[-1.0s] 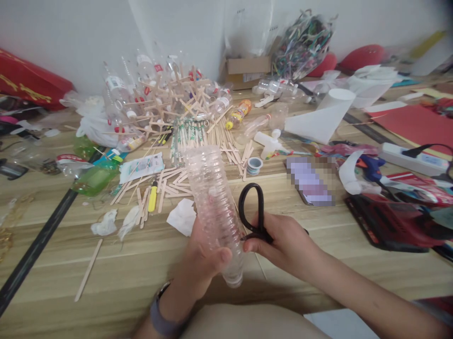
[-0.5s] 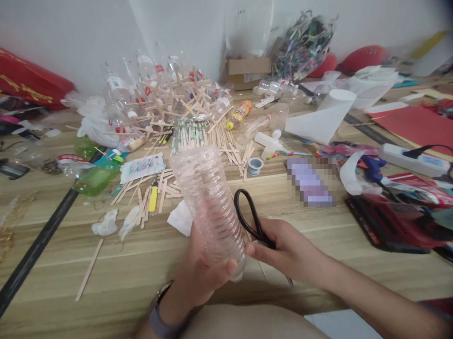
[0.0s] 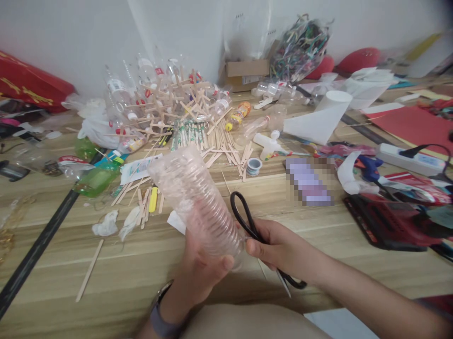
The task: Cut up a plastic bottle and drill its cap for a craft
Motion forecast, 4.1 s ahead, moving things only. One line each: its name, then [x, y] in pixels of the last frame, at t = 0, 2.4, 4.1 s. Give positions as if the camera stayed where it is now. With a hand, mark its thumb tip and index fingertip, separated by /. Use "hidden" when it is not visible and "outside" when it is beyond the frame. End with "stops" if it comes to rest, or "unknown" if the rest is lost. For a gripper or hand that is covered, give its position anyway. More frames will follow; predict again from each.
clear ribbed plastic bottle: [200, 205] [204, 278] hidden
black scissors: [262, 240] [274, 220] [274, 196]
left hand: [230, 255]/[203, 201] [243, 241]/[248, 255] unknown
right hand: [241, 245]/[237, 247] [250, 239]/[262, 227] [254, 201]/[264, 210]

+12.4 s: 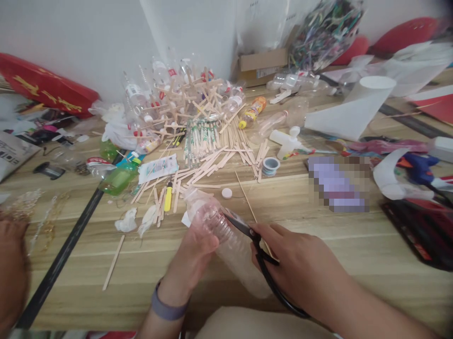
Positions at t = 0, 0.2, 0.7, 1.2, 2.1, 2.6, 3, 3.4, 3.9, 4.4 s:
clear ribbed plastic bottle: [230, 242] [229, 241] [229, 240] [233, 240] [237, 246] [236, 253] [235, 253] [236, 255] [233, 256] [238, 243]
black scissors: [263, 254] [264, 255] [266, 255] [273, 236] [267, 239] [265, 229] [267, 229] [264, 224] [264, 224] [270, 235]
left hand: [219, 236]/[217, 204] [225, 240]/[213, 205] [229, 240]/[213, 207] [225, 235]/[218, 204] [224, 233]/[223, 202] [214, 218]/[223, 201] [213, 216]/[222, 198] [216, 215]/[226, 204] [216, 214]/[227, 205] [224, 227]/[219, 195]
right hand: [263, 247]/[253, 241] [263, 247]/[254, 242] [265, 247]/[258, 242] [271, 232]/[263, 224] [270, 238]/[260, 228] [266, 226]/[260, 220] [265, 222]/[260, 217] [263, 219]/[258, 210] [263, 219]/[257, 211] [267, 228]/[259, 221]

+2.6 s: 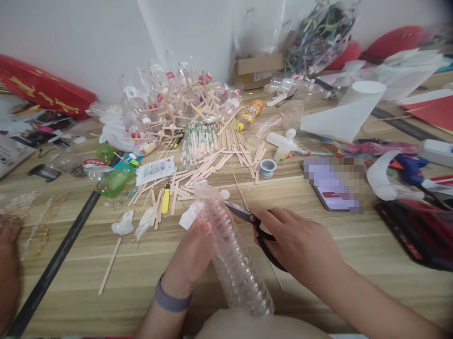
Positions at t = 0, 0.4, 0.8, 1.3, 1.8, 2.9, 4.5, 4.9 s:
clear ribbed plastic bottle: [232, 254] [232, 254] [232, 257] [230, 258] [234, 244] [226, 269] hidden hidden
black scissors: [262, 231] [263, 230] [260, 225] [261, 226] [267, 237] [261, 224] [293, 220] [271, 231]
left hand: [211, 220]/[220, 203] [210, 217]/[220, 200] [213, 216]/[223, 206] [213, 216]/[224, 207] [221, 229]/[216, 196] [209, 220]/[229, 215] unknown
right hand: [263, 227]/[257, 221] [262, 223]/[257, 218] [260, 220]/[254, 211] [260, 220]/[254, 212] [263, 229]/[255, 223] [267, 218]/[255, 211] [266, 215]/[269, 209] [254, 228]/[256, 213]

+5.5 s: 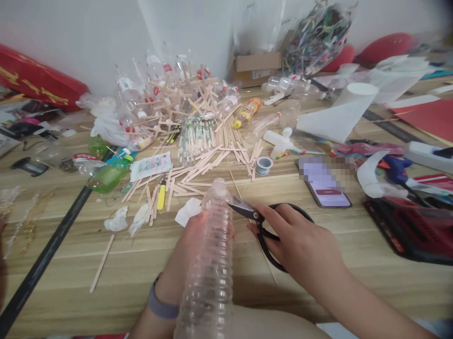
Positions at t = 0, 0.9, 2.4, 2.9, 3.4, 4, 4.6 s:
clear ribbed plastic bottle: [210, 264] [189, 272] hidden hidden hidden [204, 269] [201, 270]
black scissors: [270, 224] [275, 218] [276, 218] [276, 218] [278, 220] [279, 215] [277, 215]
left hand: [213, 211]/[227, 216] [211, 211]/[236, 232] unknown
right hand: [257, 219]/[255, 207] [274, 215]/[265, 204] [266, 217]/[270, 208] [269, 216]/[268, 206] [268, 221]/[269, 207] [272, 214]/[270, 203] [270, 216]/[269, 204]

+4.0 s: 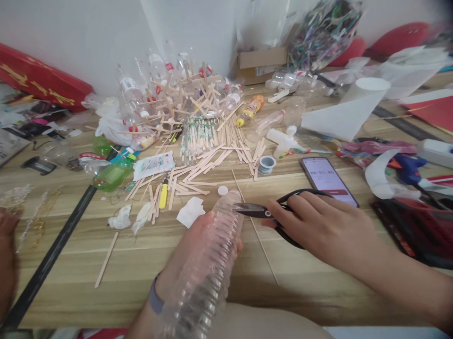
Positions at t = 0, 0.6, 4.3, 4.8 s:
black scissors: [280, 216] [279, 216] [263, 199] [264, 206]
right hand: [274, 215]/[272, 204] [272, 217]/[271, 205] [274, 211]/[292, 236] [257, 227]/[297, 234]

